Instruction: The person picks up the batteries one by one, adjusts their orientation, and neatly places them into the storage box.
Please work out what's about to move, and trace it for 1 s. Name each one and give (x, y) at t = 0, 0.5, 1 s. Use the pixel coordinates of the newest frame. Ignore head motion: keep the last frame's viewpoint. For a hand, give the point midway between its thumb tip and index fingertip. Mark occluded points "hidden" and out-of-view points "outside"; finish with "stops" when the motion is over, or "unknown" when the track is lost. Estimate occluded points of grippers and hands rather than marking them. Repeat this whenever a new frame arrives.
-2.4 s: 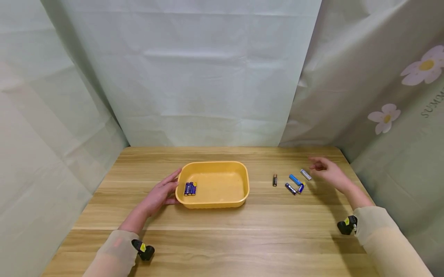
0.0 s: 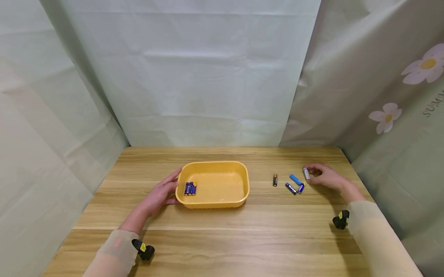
white battery: (306, 173) (307, 168) (301, 164)
right hand: (299, 175) (300, 170) (293, 164)

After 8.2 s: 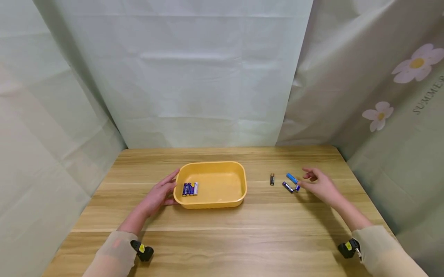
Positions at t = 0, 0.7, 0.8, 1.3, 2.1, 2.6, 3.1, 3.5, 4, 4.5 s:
dark blue and yellow battery: (298, 187) (298, 186) (298, 186) (298, 186) (305, 177) (297, 168) (278, 165) (262, 163) (245, 160) (226, 162)
right hand: (294, 176) (292, 187) (291, 187) (291, 187) (299, 178) (290, 170) (271, 166) (255, 163) (237, 161) (218, 163)

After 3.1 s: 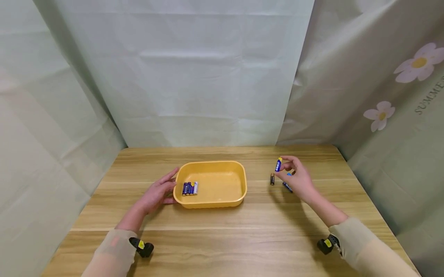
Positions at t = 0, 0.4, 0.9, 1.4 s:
dark blue and yellow battery: (278, 165) (262, 162) (245, 160) (226, 161)
right hand: (271, 166) (255, 163) (237, 161) (218, 162)

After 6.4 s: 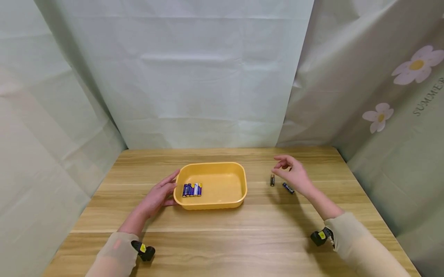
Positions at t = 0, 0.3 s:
right hand: (266, 164) (281, 166)

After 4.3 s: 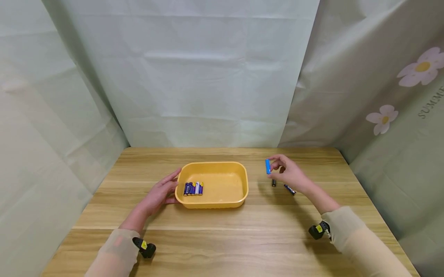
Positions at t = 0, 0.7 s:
light blue battery: (268, 167) (233, 171)
right hand: (261, 167) (225, 172)

